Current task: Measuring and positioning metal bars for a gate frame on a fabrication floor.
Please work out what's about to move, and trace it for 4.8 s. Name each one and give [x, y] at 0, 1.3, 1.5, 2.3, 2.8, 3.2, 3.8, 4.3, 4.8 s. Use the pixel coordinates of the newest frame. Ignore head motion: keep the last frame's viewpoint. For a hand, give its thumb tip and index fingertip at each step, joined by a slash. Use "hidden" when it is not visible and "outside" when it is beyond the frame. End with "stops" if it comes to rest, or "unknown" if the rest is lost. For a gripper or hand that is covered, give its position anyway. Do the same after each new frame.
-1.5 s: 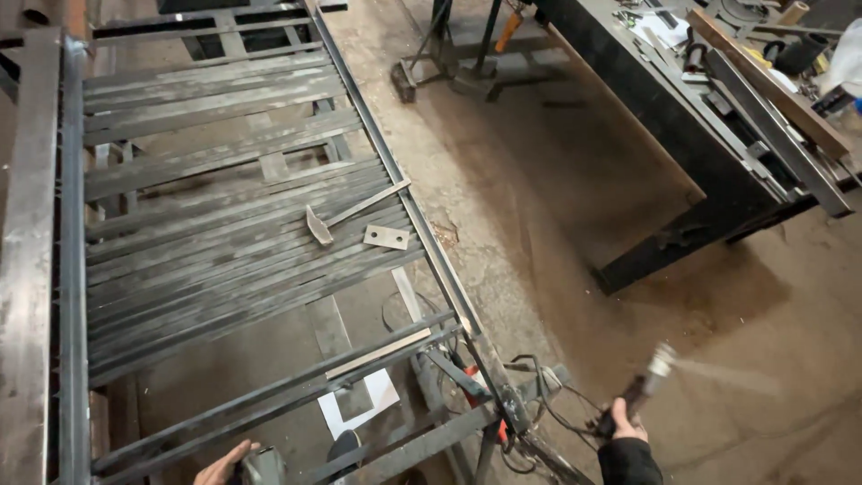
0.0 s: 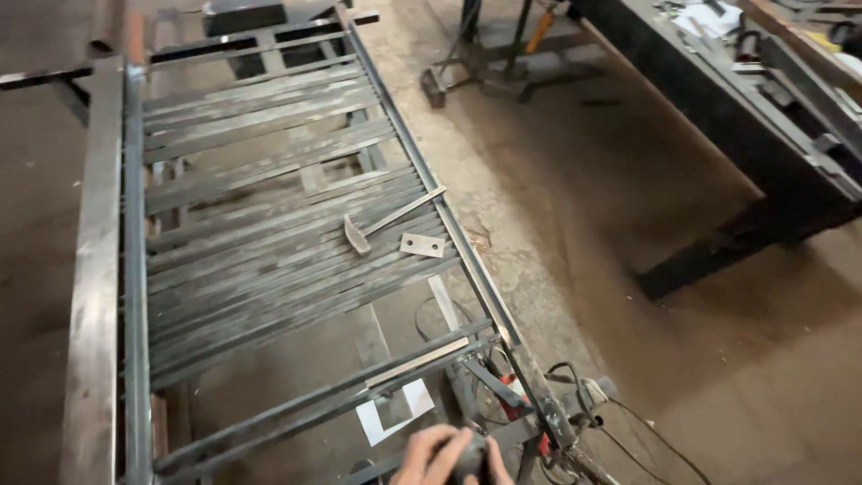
tape measure: [467, 455] [540, 399] [535, 391] [530, 380] [530, 380] [530, 379] [532, 375] stops
left hand: [467, 475]/[463, 434] [470, 301]/[464, 280] [472, 304]/[461, 276] [480, 297]/[469, 270] stops
right hand: [474, 462]/[474, 429] [526, 399]/[538, 396] [524, 388]/[535, 390] [525, 385]/[536, 392] [526, 384]/[536, 391] [526, 382]/[536, 390] [528, 379]/[537, 388] stops

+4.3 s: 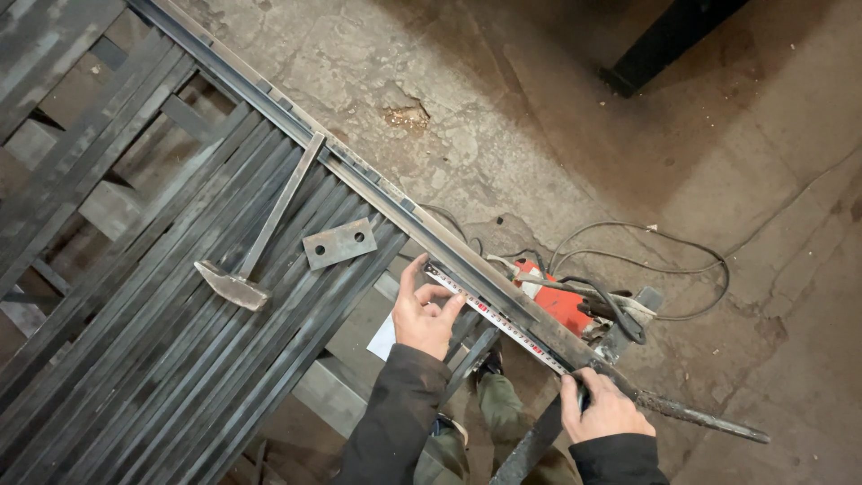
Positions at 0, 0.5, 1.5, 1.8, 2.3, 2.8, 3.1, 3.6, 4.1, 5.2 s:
tape measure: [580, 392] [580, 391] [581, 390] [582, 388] [458, 459] outside outside outside outside outside
left hand: [462, 299]/[427, 256] [461, 298]/[425, 256] [460, 297]/[424, 255] [459, 297]/[422, 254] [366, 430]/[338, 407] outside outside outside outside outside
right hand: [567, 379]/[579, 379] [566, 377]/[577, 378] [568, 375]/[578, 375] [567, 374]/[578, 375] [453, 438]/[458, 427] unknown

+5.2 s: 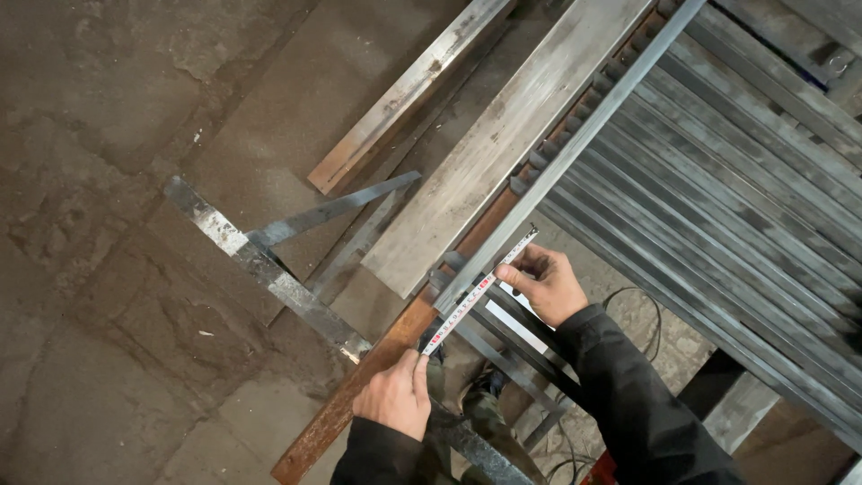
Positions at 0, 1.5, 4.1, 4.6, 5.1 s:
tape measure: [407, 384] [532, 401] hidden [679, 202] [679, 202]
left hand: [422, 359]/[417, 364] [520, 390]/[549, 342] [741, 218]/[786, 169] [605, 403]/[631, 389] [616, 461]/[635, 449]
right hand: [498, 271]/[497, 265] [733, 448]/[721, 438] unknown

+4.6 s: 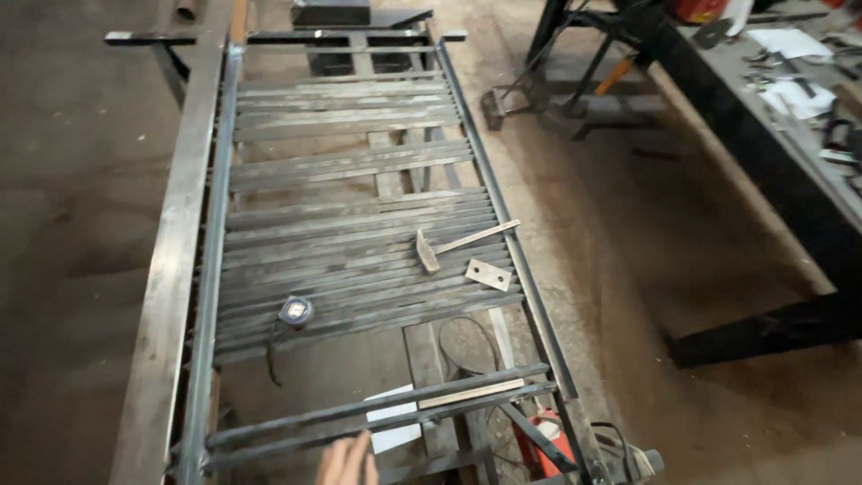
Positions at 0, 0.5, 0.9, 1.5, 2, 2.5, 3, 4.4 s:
left hand: [364, 453]/[360, 427] [395, 481]/[395, 460] [398, 473]/[400, 452] [425, 454]/[410, 410] [431, 443]/[416, 410] [434, 431]/[422, 408] [431, 405]/[421, 408] [426, 408]/[413, 413]

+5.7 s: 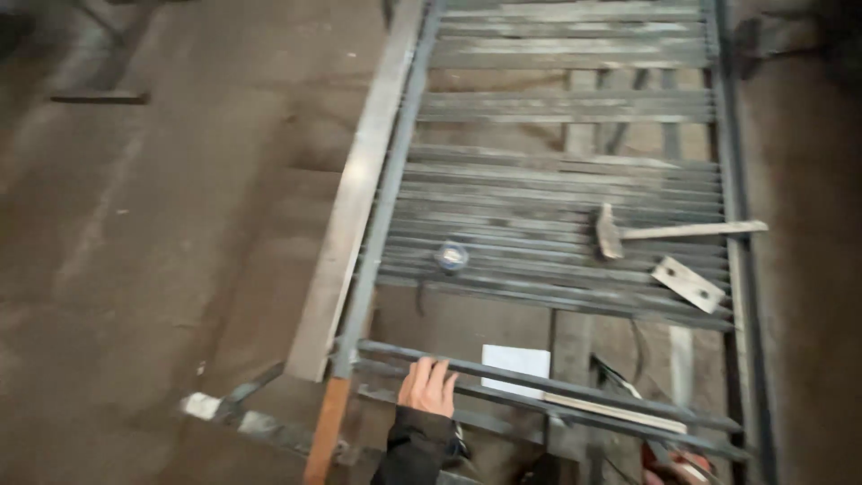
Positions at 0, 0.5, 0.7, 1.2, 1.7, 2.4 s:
left hand: [450, 377]/[440, 363] [338, 351]/[332, 342] [348, 348]/[342, 340] [398, 316]/[394, 303] [436, 367]/[433, 347] [443, 394]/[442, 376]

